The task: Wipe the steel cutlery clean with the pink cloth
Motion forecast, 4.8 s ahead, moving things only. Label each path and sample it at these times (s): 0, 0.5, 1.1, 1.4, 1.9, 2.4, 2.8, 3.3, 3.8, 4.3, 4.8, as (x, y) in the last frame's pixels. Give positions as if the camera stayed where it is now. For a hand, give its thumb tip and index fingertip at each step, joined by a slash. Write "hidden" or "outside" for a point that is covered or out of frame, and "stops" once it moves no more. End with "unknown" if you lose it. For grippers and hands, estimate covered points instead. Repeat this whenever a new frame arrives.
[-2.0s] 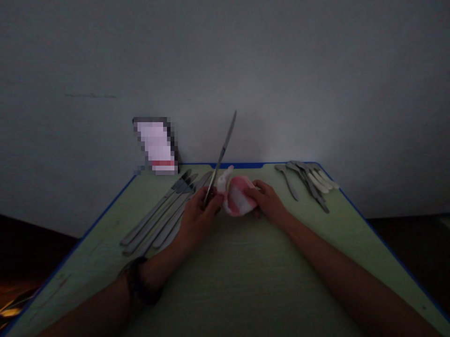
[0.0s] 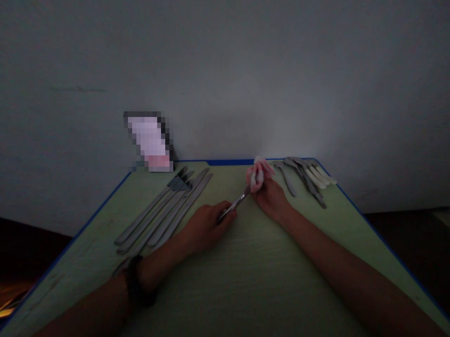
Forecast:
steel table knife: (243, 196) (245, 190) (243, 190) (245, 187) (243, 188) (243, 188) (243, 188) (243, 189) (243, 188) (243, 189) (243, 195)
pink and white striped cloth: (259, 174) (250, 178) (254, 176) (253, 176) (243, 181) (243, 181) (243, 181) (243, 182) (242, 181) (245, 181) (254, 174)
right hand: (260, 171)/(259, 167) (252, 175)/(243, 186) (259, 175)/(258, 178) (264, 169)/(253, 177) (245, 183)/(242, 192) (244, 184)/(242, 192) (245, 184)/(242, 194) (244, 183)/(242, 193) (244, 183)/(241, 193) (248, 179)/(244, 190) (261, 167)/(256, 178)

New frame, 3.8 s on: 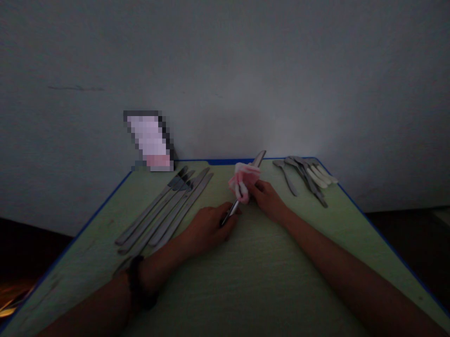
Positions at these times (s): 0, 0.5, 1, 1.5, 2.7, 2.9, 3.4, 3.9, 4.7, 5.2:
steel table knife: (244, 187) (244, 189) (244, 194) (244, 196) (243, 188) (244, 189) (244, 191) (245, 190) (241, 193) (245, 197)
pink and white striped cloth: (243, 181) (245, 180) (255, 174) (253, 174) (246, 175) (247, 176) (250, 175) (251, 174) (249, 175) (253, 174)
left hand: (236, 218)/(238, 217) (237, 218)/(238, 219) (238, 219)/(238, 221) (238, 219)/(238, 221) (235, 216)/(237, 209) (235, 217)/(238, 209) (235, 216)/(239, 215) (235, 216)/(240, 215) (235, 221)/(239, 220) (238, 236)/(247, 239)
right hand: (245, 182)/(242, 192) (249, 178)/(245, 189) (262, 166)/(257, 177) (260, 169)/(255, 177) (252, 173)/(242, 183) (252, 172)/(242, 182) (256, 171)/(247, 176) (254, 170)/(250, 175) (254, 171)/(249, 174) (256, 172)/(246, 177)

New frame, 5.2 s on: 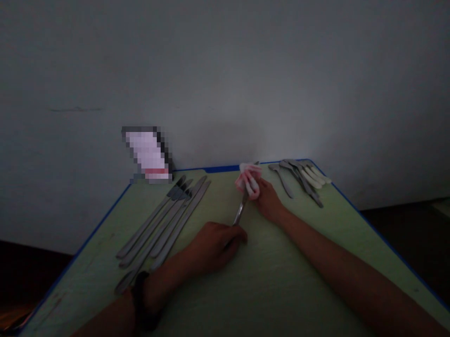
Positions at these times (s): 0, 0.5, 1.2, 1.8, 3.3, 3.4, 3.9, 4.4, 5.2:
steel table knife: (243, 203) (242, 209) (238, 211) (240, 202) (244, 196) (245, 198) (244, 198) (239, 187) (238, 185)
pink and white striped cloth: (249, 180) (253, 178) (246, 182) (256, 178) (249, 181) (252, 179) (246, 182) (235, 201) (234, 198)
left hand: (238, 242)/(247, 244) (236, 248)/(243, 256) (238, 247)/(244, 256) (234, 230)/(239, 212) (243, 234)/(245, 215) (244, 238)/(246, 216) (241, 231)/(247, 222) (241, 232)/(234, 247) (240, 225)/(237, 241)
right hand: (252, 178)/(243, 183) (257, 173)/(252, 173) (247, 179)/(239, 183) (257, 174)/(252, 172) (253, 175)/(242, 179) (253, 174)/(246, 173) (250, 178)/(241, 180) (231, 214)/(230, 206) (228, 206)/(232, 205)

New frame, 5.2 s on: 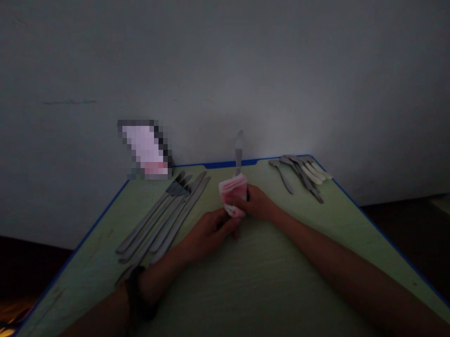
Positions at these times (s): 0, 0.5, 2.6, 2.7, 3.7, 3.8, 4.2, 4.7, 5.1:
steel table knife: (237, 181) (246, 192) (249, 202) (249, 202) (249, 203) (249, 201) (244, 190) (246, 204) (250, 204)
pink and white striped cloth: (233, 194) hidden hidden (261, 174) (265, 173) (266, 173) (250, 178) (263, 175) (273, 173)
left hand: (239, 220)/(237, 236) (239, 226)/(234, 241) (238, 241)/(235, 247) (238, 241)/(241, 243) (237, 236)/(246, 227) (237, 234)/(246, 224) (235, 220)/(242, 211) (237, 233)/(244, 226) (236, 230)/(246, 226)

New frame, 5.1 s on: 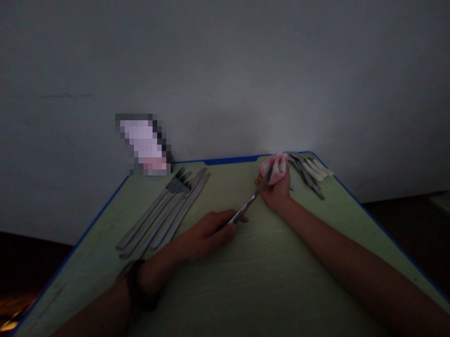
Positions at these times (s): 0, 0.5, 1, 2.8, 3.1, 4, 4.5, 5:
steel table knife: (251, 200) (242, 189) (249, 198) (252, 193) (250, 192) (248, 185) (244, 176) (248, 188)
pink and white striped cloth: (274, 168) (251, 174) (270, 169) hidden (275, 167) (250, 177) (237, 190) (256, 172)
left hand: (237, 226)/(246, 222) (236, 212)/(235, 218) (237, 222)/(232, 231) (233, 213)/(234, 224) (232, 210)/(234, 222) (235, 210)/(235, 225) (237, 212)/(233, 227) (236, 215)/(239, 224)
right hand: (284, 156)/(268, 166) (254, 167)/(248, 180) (280, 156)/(271, 162) unknown

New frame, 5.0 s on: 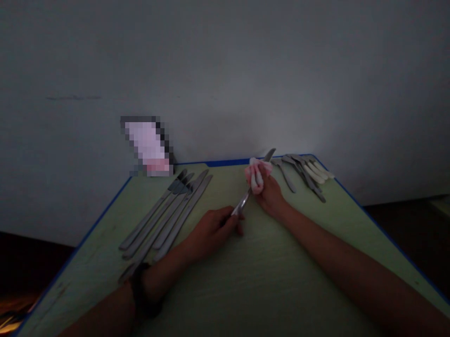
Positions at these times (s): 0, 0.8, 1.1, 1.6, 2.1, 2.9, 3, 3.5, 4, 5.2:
steel table knife: (250, 190) (249, 183) (252, 184) (245, 182) (243, 188) (242, 188) (241, 188) (240, 185) (248, 192) (241, 199)
pink and white striped cloth: (258, 174) (257, 174) (255, 174) (240, 188) (242, 186) (241, 187) (240, 189) (237, 192) (247, 186) (242, 188)
left hand: (239, 216)/(242, 225) (235, 207)/(237, 196) (236, 209)/(240, 205) (243, 220)/(236, 225) (239, 219)/(230, 235) (241, 223)/(230, 239) (241, 224)/(231, 239) (241, 219)/(234, 227) (244, 224)/(235, 233) (240, 224)/(233, 229)
right hand: (261, 165)/(248, 172) (260, 166)/(252, 175) (257, 168)/(248, 176) (239, 184)/(234, 190) (241, 180)/(234, 187) (239, 183)/(233, 190) (238, 184)/(233, 191) (233, 192)/(233, 199) (245, 184)/(239, 190) (238, 183)/(234, 191)

